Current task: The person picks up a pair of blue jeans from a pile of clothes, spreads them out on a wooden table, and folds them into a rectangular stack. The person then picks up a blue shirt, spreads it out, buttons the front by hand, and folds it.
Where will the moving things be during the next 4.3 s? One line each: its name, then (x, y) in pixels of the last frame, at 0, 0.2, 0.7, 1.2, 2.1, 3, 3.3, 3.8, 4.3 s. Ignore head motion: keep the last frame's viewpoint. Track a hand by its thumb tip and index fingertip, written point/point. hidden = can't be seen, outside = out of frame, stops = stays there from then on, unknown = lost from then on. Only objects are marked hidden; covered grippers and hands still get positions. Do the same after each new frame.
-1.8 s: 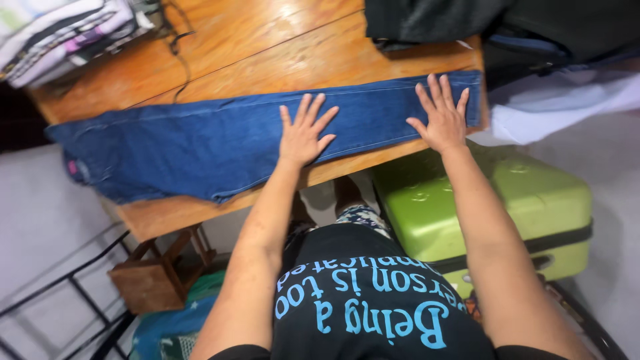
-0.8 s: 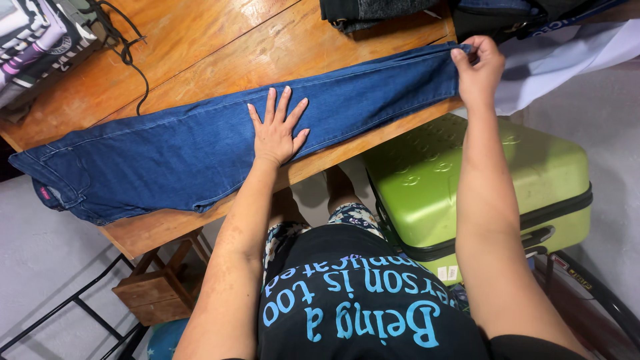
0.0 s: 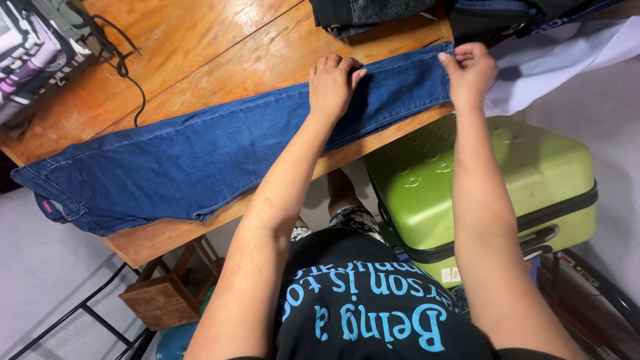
blue jeans: (240, 145) (242, 144) (246, 145) (244, 146) (234, 145) (234, 145) (216, 143) (160, 171) (160, 164)
left hand: (364, 73)/(357, 66) (366, 77)/(358, 69) (365, 81)/(355, 66) (353, 78)/(339, 76) (336, 125)/(334, 92) (210, 153)/(178, 130) (217, 169)/(184, 132) (211, 167)/(176, 126) (128, 136)/(122, 126)
right hand: (442, 53)/(457, 52) (438, 55)/(449, 55) (447, 52)/(456, 54) (433, 54)/(452, 55) (391, 90)/(414, 43) (373, 77)/(396, 34) (393, 89)/(421, 79) (291, 122)/(288, 113) (218, 139)/(211, 105)

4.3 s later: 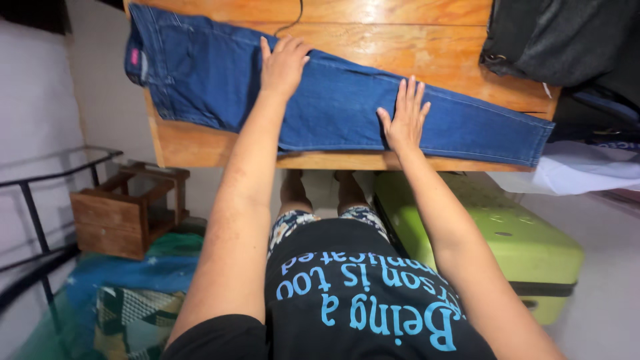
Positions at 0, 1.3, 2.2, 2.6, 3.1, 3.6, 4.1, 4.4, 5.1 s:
blue jeans: (315, 102) (308, 85) (303, 87) (303, 84) (271, 83) (270, 92) (275, 104) (299, 111) (339, 104)
left hand: (306, 60)/(309, 47) (269, 130)/(292, 110) (325, 116)/(340, 59) (386, 101)/(390, 85) (220, 76)/(212, 57) (176, 64)/(166, 53) (204, 76)/(167, 55) (209, 79)/(178, 60) (342, 148)/(365, 113)
right hand: (380, 111)/(404, 82) (375, 100)/(403, 71) (491, 134)/(503, 138) (443, 97)/(454, 91) (266, 131)/(256, 102) (324, 126)/(335, 100) (354, 126)/(360, 124) (391, 120)/(388, 117) (406, 117)/(414, 87)

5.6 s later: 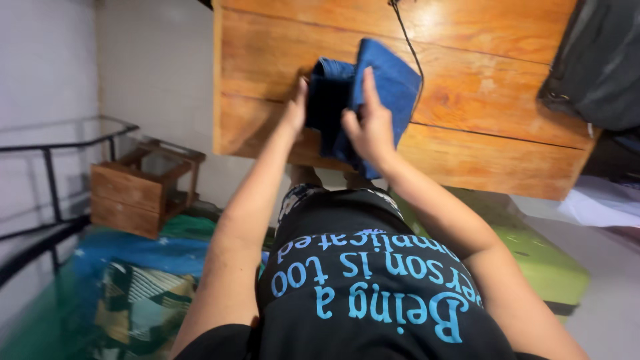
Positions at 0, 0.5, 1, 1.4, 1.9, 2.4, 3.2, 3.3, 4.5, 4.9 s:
blue jeans: (368, 105) (343, 116) (341, 122) (345, 119) (335, 95) (333, 94) (332, 100) (330, 104) (339, 52) outside
left hand: (300, 79)/(306, 72) (308, 92)/(291, 87) (306, 94)/(301, 105) (319, 105)/(321, 103) (324, 138)/(337, 123) (290, 79)/(283, 72) (282, 108)/(299, 103) (283, 113)/(298, 108) (280, 57)/(280, 46) outside
right hand: (351, 114)/(373, 70) (326, 112)/(338, 84) (303, 139)/(329, 105) (304, 150)/(327, 114) (375, 128)/(378, 111) (348, 133)/(365, 135) (356, 144)/(352, 133) (353, 152)/(348, 139) (347, 90)/(360, 58) outside

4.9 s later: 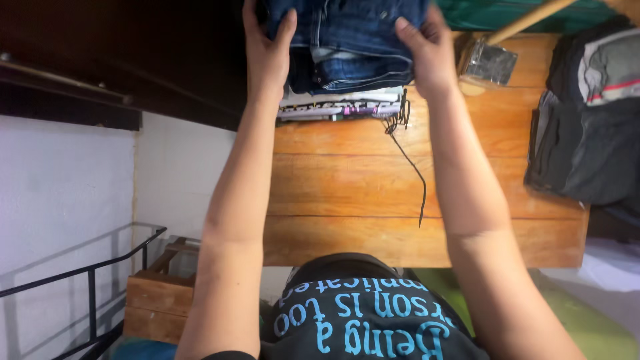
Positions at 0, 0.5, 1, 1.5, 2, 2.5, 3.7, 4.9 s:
blue jeans: (348, 35) (331, 41) (331, 41) (331, 41) (331, 48) (332, 55) (327, 37) (388, 94)
stack of folded shirts: (340, 102) (340, 102) (331, 93) (328, 103) (330, 105) (330, 110) (323, 95) (369, 134)
left hand: (294, 22)/outside (284, 69)/(270, 68) (282, 102)/(288, 110) (290, 108)/(291, 110) (293, 100)/(297, 105) (295, 111)/(295, 114) (289, 98)/(264, 79) (314, 212)/(316, 193)
right hand: (400, 27)/(408, 5) (395, 52)/(399, 53) (396, 80)/(390, 93) (393, 91)/(389, 100) (387, 96)/(382, 100) (384, 105)/(386, 107) (377, 85)/(383, 68) (405, 218)/(411, 208)

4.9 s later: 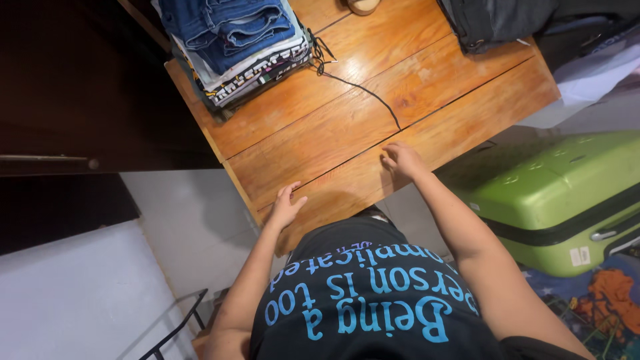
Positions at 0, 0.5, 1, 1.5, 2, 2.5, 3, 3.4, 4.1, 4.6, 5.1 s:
black drawstring: (358, 86) (353, 89) (366, 95) (363, 93) (371, 103) (356, 92) (354, 81) (345, 81) (345, 85) (342, 82) (345, 79)
left hand: (304, 199)/(298, 183) (327, 184)/(318, 170) (355, 103)/(345, 101) (340, 98)/(345, 95) (350, 128)/(351, 131) (383, 111)/(378, 113) (355, 94)/(355, 89) (346, 84)/(350, 94) (322, 104)/(328, 106) (328, 97)/(324, 102) (343, 100)/(338, 100)
right hand: (385, 159)/(385, 148) (366, 101)/(360, 96) (358, 86)/(361, 88) (382, 70)/(378, 74) (396, 75)/(398, 75) (378, 100)/(361, 95) (372, 86)/(360, 81) (361, 84)/(356, 82) (370, 74)/(361, 69) (361, 65)/(364, 61) (373, 49)/(372, 53)

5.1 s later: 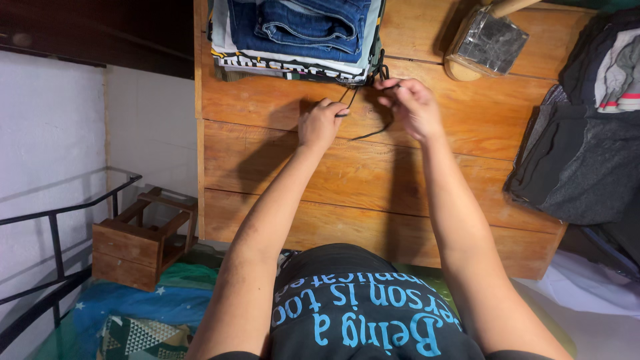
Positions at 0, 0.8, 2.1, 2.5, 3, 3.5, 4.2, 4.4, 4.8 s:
black drawstring: (366, 92) (365, 98) (355, 94) (350, 84) (447, 111) stops
left hand: (346, 112)/(343, 109) (347, 111)/(354, 94) (344, 92)/(346, 97) (308, 90)/(313, 93) (306, 136)/(304, 123) (306, 236)/(319, 222) (375, 306)/(399, 306) (411, 306)/(434, 307) (462, 298)/(485, 302)
right hand: (404, 91)/(401, 93) (367, 102)/(365, 98) (362, 109)/(357, 103) (384, 73)/(390, 70) (401, 137)/(399, 133) (373, 246)/(374, 231) (397, 332)/(410, 324) (424, 343)/(437, 338) (454, 330)/(467, 332)

